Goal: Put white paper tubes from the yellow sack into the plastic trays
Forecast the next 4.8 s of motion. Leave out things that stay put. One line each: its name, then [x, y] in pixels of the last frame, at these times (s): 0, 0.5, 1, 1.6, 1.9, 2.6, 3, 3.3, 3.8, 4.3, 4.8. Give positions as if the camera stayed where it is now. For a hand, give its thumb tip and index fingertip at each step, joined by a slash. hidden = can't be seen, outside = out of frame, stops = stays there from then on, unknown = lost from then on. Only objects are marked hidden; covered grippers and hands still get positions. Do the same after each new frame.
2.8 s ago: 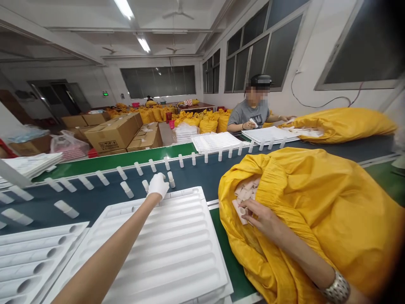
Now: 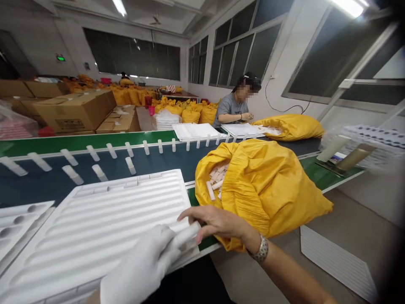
white tube: [187, 235] [158, 160] [142, 165] stops
white tube: hidden hidden [210, 182] [194, 186] [183, 206] [178, 241] [179, 262] [159, 202] [154, 162] [147, 165] [147, 165]
white tube: hidden hidden hidden hidden hidden hidden hidden hidden hidden [214, 183] [195, 188]
short white tube cap: hidden hidden hidden [172, 186] [171, 209] [164, 248] hidden hidden hidden hidden hidden
short white tube cap: hidden hidden hidden hidden hidden hidden hidden hidden hidden [147, 177] [176, 195]
left hand: [179, 244]/[175, 252] [165, 161]/[162, 161] unknown
right hand: [192, 234]/[185, 220] [221, 189]/[214, 190] [213, 184]/[211, 182] [192, 191]/[191, 185] [182, 209]/[182, 203] [177, 249]/[182, 240] [168, 276]/[173, 255] [205, 195]/[204, 194] [215, 198]/[209, 191] [208, 190]/[207, 190] [196, 197]/[194, 191]

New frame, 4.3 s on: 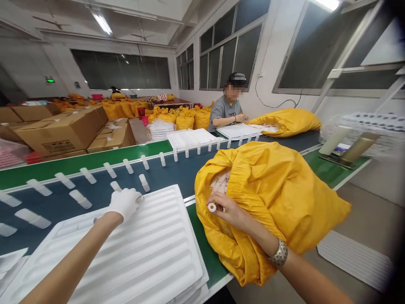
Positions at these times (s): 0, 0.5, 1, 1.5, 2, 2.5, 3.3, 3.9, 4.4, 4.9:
white tube: [213, 207] [188, 230] [179, 266] outside [136, 178] [126, 191] stops
white tube: hidden hidden hidden hidden hidden hidden [141, 301] outside [79, 210] [138, 183]
short white tube cap: [139, 199] [169, 227] [168, 247] hidden hidden hidden hidden hidden hidden hidden
short white tube cap: hidden hidden hidden hidden hidden hidden [155, 256] [175, 269] hidden hidden
left hand: [143, 198]/[139, 199] [175, 227]/[181, 230] [171, 250]/[178, 246] [174, 283]/[184, 274] [152, 179]/[149, 181] [142, 186]/[139, 183] [161, 255]/[171, 257] [181, 277]/[192, 264] [151, 192]/[148, 194] [151, 181]/[148, 178]
right hand: [209, 208]/[207, 209] [195, 225]/[192, 218] [192, 243]/[188, 237] [176, 273]/[189, 278] [216, 200]/[212, 203] [213, 192]/[212, 198] [184, 235]/[182, 217] [179, 257]/[199, 255] [215, 214]/[216, 221] [211, 211]/[207, 212]

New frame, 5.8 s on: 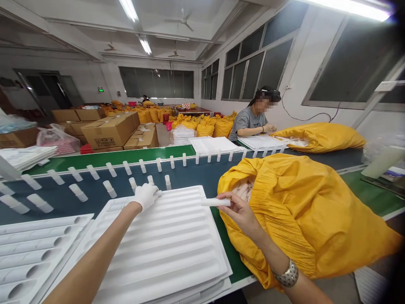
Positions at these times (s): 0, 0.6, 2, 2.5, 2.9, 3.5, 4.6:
white tube: [216, 203] [214, 231] [178, 173] [171, 183] stops
white tube: hidden hidden hidden hidden [235, 206] [229, 219] [228, 282]
short white tube cap: [158, 193] [199, 232] hidden hidden hidden hidden hidden
short white tube cap: hidden hidden hidden hidden hidden [173, 216] [208, 277]
left hand: [161, 196]/[158, 194] [203, 234]/[210, 234] [186, 179]/[183, 179] unknown
right hand: [220, 206]/[219, 199] [229, 223]/[224, 217] [239, 211]/[235, 216] [238, 214]/[233, 218] [235, 210]/[229, 205] [228, 222]/[224, 212] [224, 293]/[215, 274]

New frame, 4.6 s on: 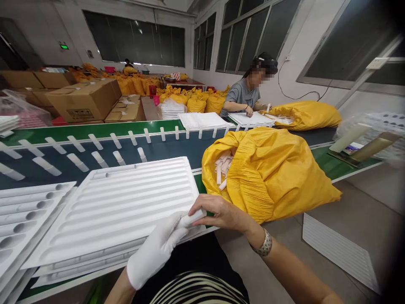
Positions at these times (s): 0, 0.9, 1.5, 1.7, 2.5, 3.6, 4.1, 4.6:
white tube: [193, 218] [157, 152] [148, 152] stops
white tube: hidden [221, 182] [202, 173] [199, 177] [202, 196] [147, 141] [141, 147] [136, 153]
short white tube cap: hidden hidden hidden [139, 163] [187, 203] hidden hidden hidden
left hand: [187, 226]/[195, 219] [162, 154]/[159, 154] [131, 167]/[130, 170] [144, 166]/[144, 169] [190, 211]/[196, 199] [160, 147]/[158, 149] unknown
right hand: [193, 229]/[188, 219] [222, 184]/[220, 186] [204, 181]/[201, 177] [200, 185]/[196, 179] [203, 198]/[205, 195] [222, 177]/[215, 180] [217, 175]/[213, 178] [220, 171]/[220, 162]

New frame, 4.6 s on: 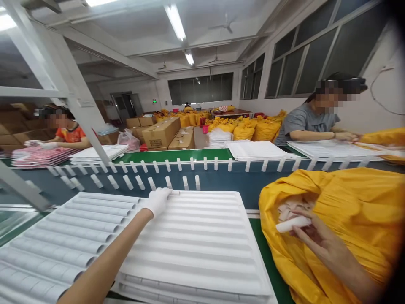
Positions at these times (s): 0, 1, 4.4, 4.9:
white tube: [293, 224] [276, 256] [197, 185] [197, 185]
white tube: hidden hidden [259, 240] [242, 261]
left hand: [173, 197]/[172, 192] [249, 257]/[260, 256] unknown
right hand: [296, 227]/[293, 211] [275, 258]/[271, 244] [237, 230]/[238, 224] [228, 257]/[226, 229]

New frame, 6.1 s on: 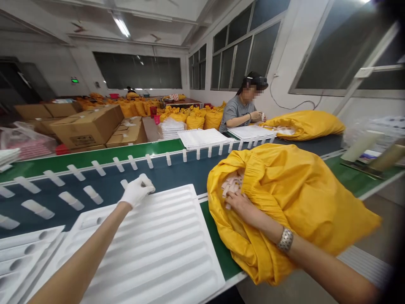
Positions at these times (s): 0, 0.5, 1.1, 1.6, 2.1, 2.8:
white tube: [146, 181] [133, 189] [118, 199] stops
white tube: hidden [216, 205] [205, 207] [188, 238] [195, 269] [168, 221]
white grooved plastic tray: [144, 249] [144, 249] [144, 249] [144, 249] [144, 249] [139, 274]
short white tube cap: [92, 222] [92, 222] [93, 224] [157, 257] [176, 283] hidden
right hand: [230, 202]/[225, 206] [212, 207]/[210, 205] [202, 211]/[201, 203] [198, 238]/[197, 225] [200, 263]/[206, 266] [194, 242]/[191, 233]

